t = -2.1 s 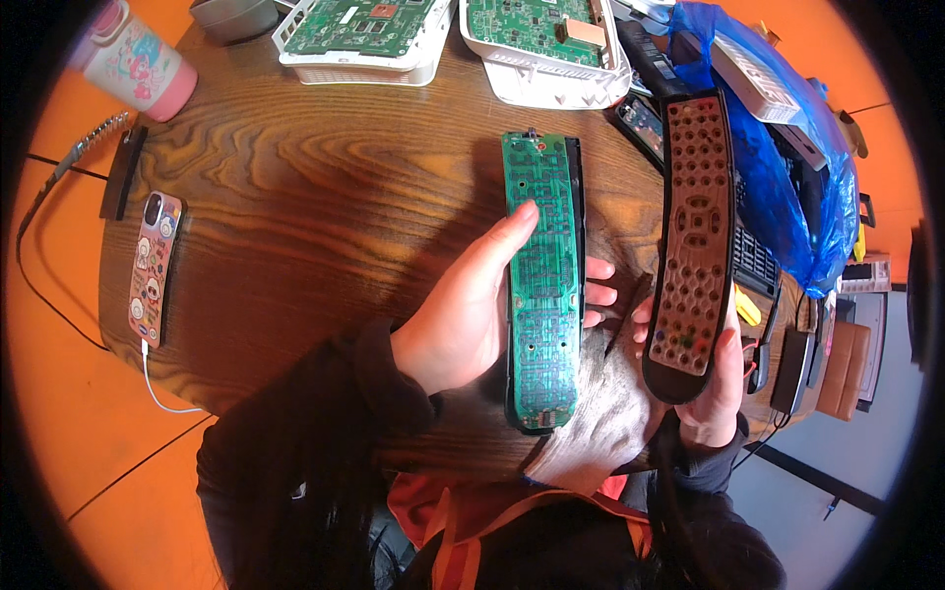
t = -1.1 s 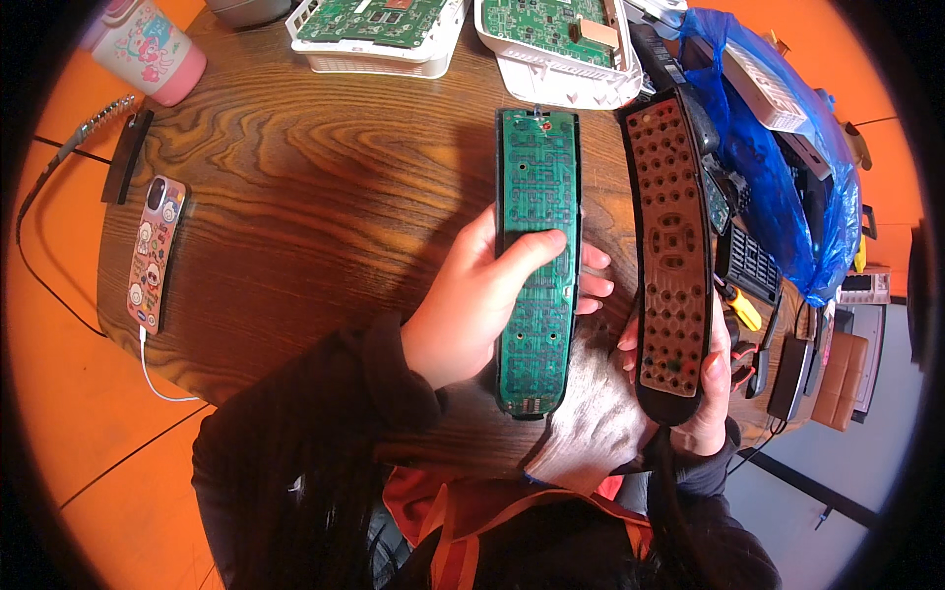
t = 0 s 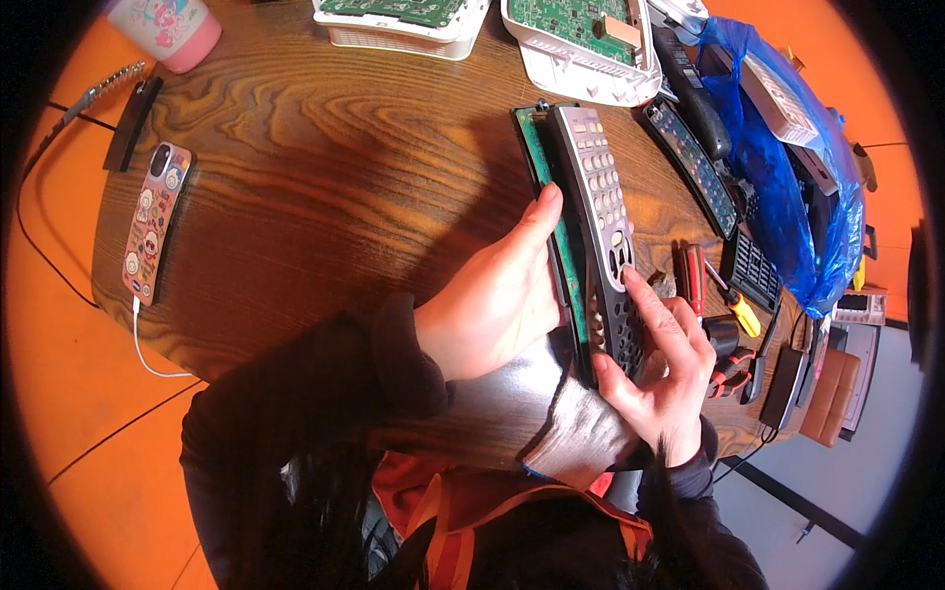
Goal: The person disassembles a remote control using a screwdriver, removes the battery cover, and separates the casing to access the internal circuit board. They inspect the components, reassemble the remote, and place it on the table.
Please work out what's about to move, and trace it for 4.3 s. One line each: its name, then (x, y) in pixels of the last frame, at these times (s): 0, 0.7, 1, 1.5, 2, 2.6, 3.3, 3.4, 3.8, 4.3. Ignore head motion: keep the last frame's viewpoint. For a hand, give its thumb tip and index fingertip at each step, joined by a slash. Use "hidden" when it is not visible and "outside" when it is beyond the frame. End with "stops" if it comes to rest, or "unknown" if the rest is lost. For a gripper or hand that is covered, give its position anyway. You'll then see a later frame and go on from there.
black remote body with green circuit board: (561, 248) (568, 247) (571, 254) (550, 250) (541, 355) (551, 324) (540, 373) (552, 330) (555, 333) (550, 316)
remote front casing with rubber keypad: (608, 239) (597, 241) (631, 248) (662, 240) (619, 248) (603, 266) (599, 264) (583, 235) (577, 232) (571, 226)
left hand: (544, 185)/(613, 199) (563, 210)/(599, 199) (567, 220)/(585, 191) (584, 239)/(571, 188) (615, 309)/(624, 283) (610, 336)/(626, 313) (607, 315)/(619, 306) (600, 280)/(610, 281) (594, 268)/(608, 270) (610, 326)/(621, 310)
right hand: (597, 359)/(629, 270) (602, 352)/(630, 263) (670, 308)/(657, 262) (673, 308)/(670, 252) (634, 337)/(636, 267) (631, 329)/(619, 302) (631, 322)/(615, 308) (640, 323)/(618, 301) (643, 326)/(618, 306) (643, 325)/(622, 310)

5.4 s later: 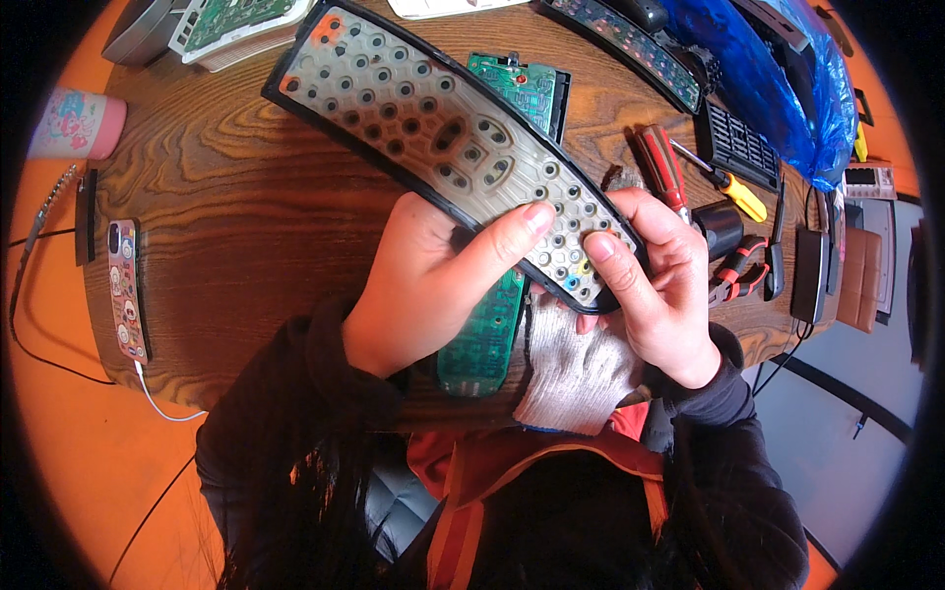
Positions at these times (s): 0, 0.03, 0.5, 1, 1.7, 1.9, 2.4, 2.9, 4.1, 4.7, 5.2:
black remote body with green circuit board: (487, 302) (487, 302) (478, 244) (485, 256) (482, 243) (483, 243) (482, 246) (483, 292) (493, 312) (488, 338) (487, 183)
remote front casing with rubber keypad: (465, 150) (465, 150) (487, 126) (480, 128) (489, 125) (490, 122) (490, 120) (490, 118) (503, 123) (543, 132) (687, 94)
left hand: (544, 218)/(559, 208) (546, 220)/(560, 210) (553, 237)/(564, 231) (550, 244)/(551, 230) (553, 239)/(562, 233) (554, 233)/(566, 227) (558, 256)/(570, 241) (525, 194)/(544, 205) (562, 255)/(581, 249) (576, 274)/(581, 277) (512, 191)/(496, 68)
right hand: (584, 239)/(565, 218) (586, 239)/(566, 218) (563, 257)/(562, 213) (561, 262)/(568, 213) (574, 253)/(570, 208) (569, 258)/(566, 206) (585, 250)/(570, 205) (602, 225)/(564, 196) (660, 209)/(565, 194) (674, 185)/(553, 214) (755, 184)/(652, 167)

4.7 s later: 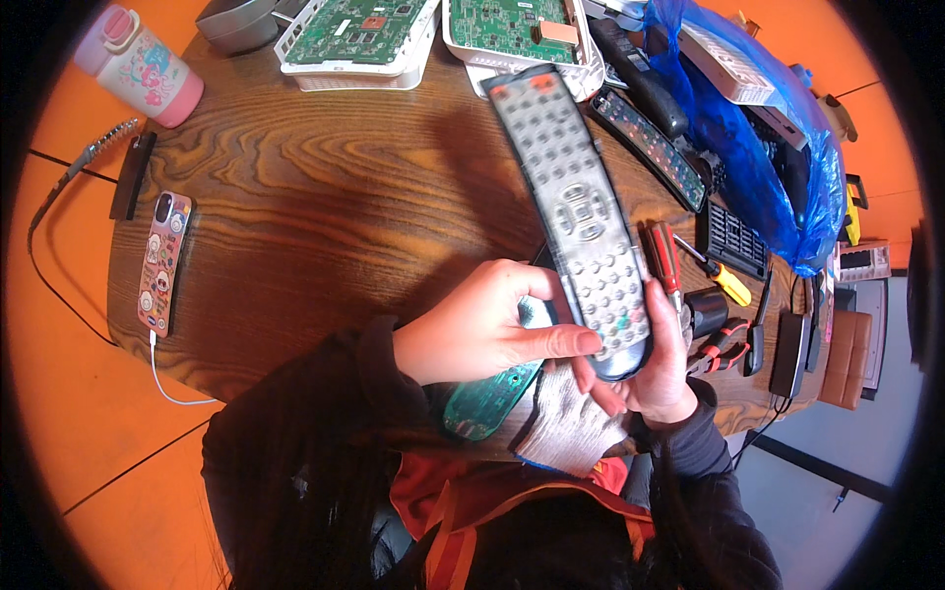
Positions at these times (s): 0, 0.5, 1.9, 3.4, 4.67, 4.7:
black remote body with green circuit board: (509, 376) (530, 253) (505, 248) (506, 246) (515, 254) (515, 254)
remote front casing with rubber keypad: (576, 218) (691, 198) (659, 213) (581, 249) (568, 254) (567, 254)
left hand: (587, 332)/(589, 336) (548, 262)/(552, 163) (472, 160)/(527, 172) (518, 192)/(534, 203) (529, 213)/(544, 216) (529, 213)/(544, 215)
right hand: (671, 270)/(574, 285) (737, 272)/(656, 255) (726, 285)/(628, 241) (585, 352)/(603, 221) (561, 367)/(591, 228) (559, 368)/(590, 229)

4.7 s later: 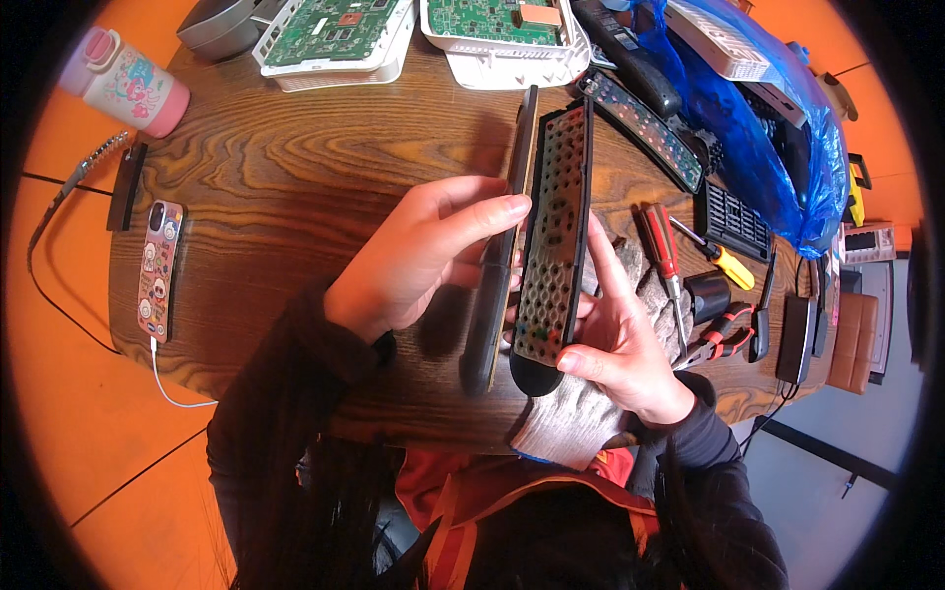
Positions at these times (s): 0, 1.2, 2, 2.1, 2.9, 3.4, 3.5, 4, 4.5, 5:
black remote body with green circuit board: (502, 243) (526, 248) (562, 328) (564, 353) (623, 174) (634, 181) (634, 182) (627, 188) (610, 226) (622, 227)
remote front casing with rubber keypad: (557, 240) (547, 266) (573, 339) (574, 365) (618, 216) (643, 219) (643, 220) (631, 226) (607, 256) (614, 263)
left hand: (513, 200)/(532, 201) (551, 242)/(542, 224) (555, 367)/(585, 322) (550, 397)/(584, 351) (406, 114)/(525, 144) (499, 196)/(531, 126) (499, 199)/(532, 130) (468, 199)/(504, 141) (507, 253)/(534, 196) (483, 240)/(514, 189)
right hand: (551, 360)/(581, 214) (517, 396)/(554, 234) (684, 262)/(652, 175) (679, 289)/(619, 210) (751, 225)/(731, 196) (799, 272)/(787, 209) (797, 267)/(783, 206) (790, 275)/(779, 228) (772, 283)/(752, 231) (756, 277)/(742, 226)

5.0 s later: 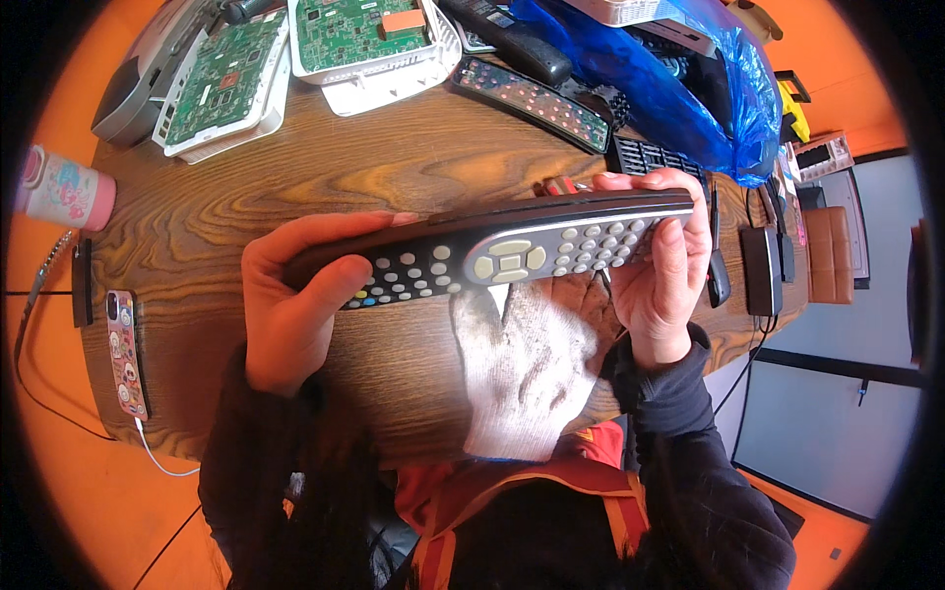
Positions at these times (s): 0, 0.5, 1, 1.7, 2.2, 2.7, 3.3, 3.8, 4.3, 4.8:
black remote body with green circuit board: (495, 217) (464, 224) (450, 252) (487, 227) (482, 222) (465, 254) (480, 222) (473, 215) (524, 245) (541, 285)
remote front casing with rubber keypad: (495, 257) (469, 249) (454, 270) (468, 221) (478, 186) (463, 226) (478, 188) (475, 175) (528, 214) hidden
left hand: (362, 268)/(380, 211) (375, 282)/(339, 235) (407, 293)/(382, 259) (283, 217)/(387, 175) (392, 281)/(394, 176) (372, 281)/(379, 221) (341, 250)/(368, 165) (236, 227)/(302, 157) (258, 237)/(351, 195) (419, 364)/(453, 310)
right hand: (672, 226)/(645, 176) (620, 260)/(658, 173) (531, 270)/(543, 237) (559, 258)/(559, 243) (616, 204)/(623, 147) (607, 252)/(622, 205) (621, 225)/(618, 186) (657, 241)/(606, 148) (657, 237)/(630, 195) (659, 304)/(623, 193)

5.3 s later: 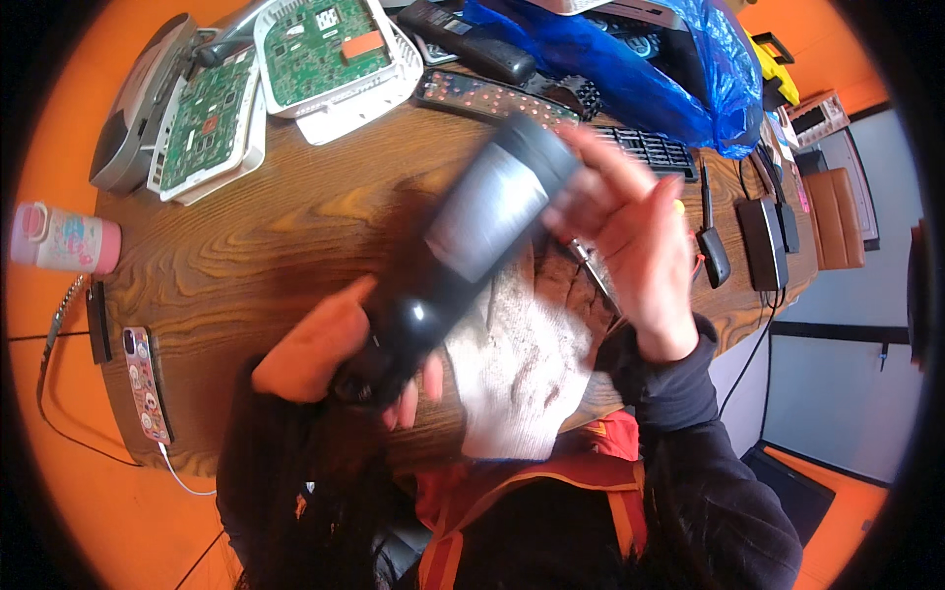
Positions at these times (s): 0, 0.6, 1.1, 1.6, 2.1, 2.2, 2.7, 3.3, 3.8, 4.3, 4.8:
black remote body with green circuit board: (450, 263) (325, 196) (338, 197) (360, 202) (312, 196) (303, 193) (316, 201) (294, 204) (289, 207) (301, 241) (314, 239)
black battery cover: hidden (633, 242) (638, 249) (633, 231) (495, 227) (437, 232) (426, 248) (414, 230) (416, 234) (403, 255) (407, 254)
left hand: (346, 307)/(433, 317) (305, 223)/(348, 184) (328, 223)/(359, 186) (338, 218)/(382, 179) (356, 231)/(360, 165) (361, 236)/(356, 164) (385, 252)/(376, 178) (346, 242)/(350, 175) (364, 266)/(342, 166) (296, 242)/(275, 198) (302, 229)/(293, 184)
right hand: (617, 182)/(572, 140) (655, 146)/(648, 127) (660, 270)/(645, 229) (648, 255)/(630, 213) (502, 247)/(498, 185) (445, 261)/(426, 201) (426, 275)/(402, 214) (451, 253)/(436, 232) (452, 258)/(455, 237) (437, 266)/(413, 227) (443, 260)/(423, 234)

